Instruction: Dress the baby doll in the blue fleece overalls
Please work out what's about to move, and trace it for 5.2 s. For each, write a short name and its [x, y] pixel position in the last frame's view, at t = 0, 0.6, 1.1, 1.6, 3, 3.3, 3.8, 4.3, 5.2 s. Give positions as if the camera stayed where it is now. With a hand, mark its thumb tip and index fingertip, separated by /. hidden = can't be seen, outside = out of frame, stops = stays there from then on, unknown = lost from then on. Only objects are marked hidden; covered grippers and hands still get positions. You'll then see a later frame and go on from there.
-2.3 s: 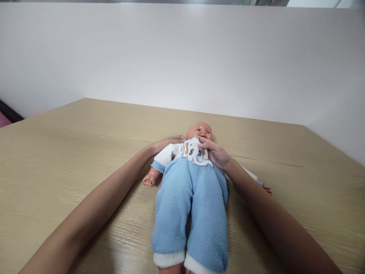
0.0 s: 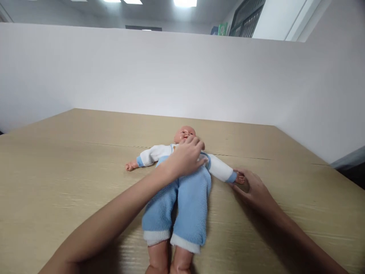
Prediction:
left hand: [205, 157]/[202, 151] [208, 161]/[211, 155] [203, 149]/[199, 151] [203, 152]/[197, 153] [193, 149]/[194, 146] [196, 149]/[195, 146] [196, 146]/[193, 144] [172, 154]/[173, 152] [161, 157]/[158, 161]
right hand: [233, 185]/[233, 172] [209, 156]/[215, 149] [208, 163]/[206, 161] [210, 155]/[209, 157] [203, 151]/[200, 153] [222, 163]/[220, 159] [224, 172]/[226, 162] [216, 176]/[216, 161] [201, 169]/[203, 169]

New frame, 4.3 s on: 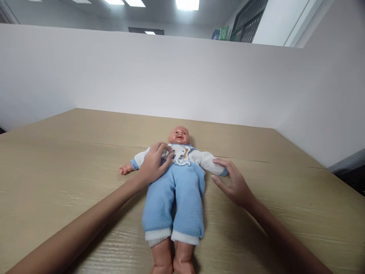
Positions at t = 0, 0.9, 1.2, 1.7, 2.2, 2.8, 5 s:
baby doll in a white shirt: [177, 170] [178, 169] [179, 170] [178, 170] [177, 168] [167, 162] hidden
blue fleece overalls: [175, 190] [176, 189] [176, 190] [175, 191] [172, 192] [164, 189] [129, 174]
left hand: [171, 155]/[172, 153] [160, 157]/[158, 161] [180, 155]/[181, 152] [208, 167]/[213, 159] [198, 145]/[196, 139] [165, 124]/[172, 123] unknown
right hand: [214, 177]/[214, 162] [199, 170]/[201, 170] [219, 174]/[224, 162] [217, 174]/[223, 160] [201, 179]/[195, 171] [182, 155]/[176, 159] [167, 166]/[167, 166]

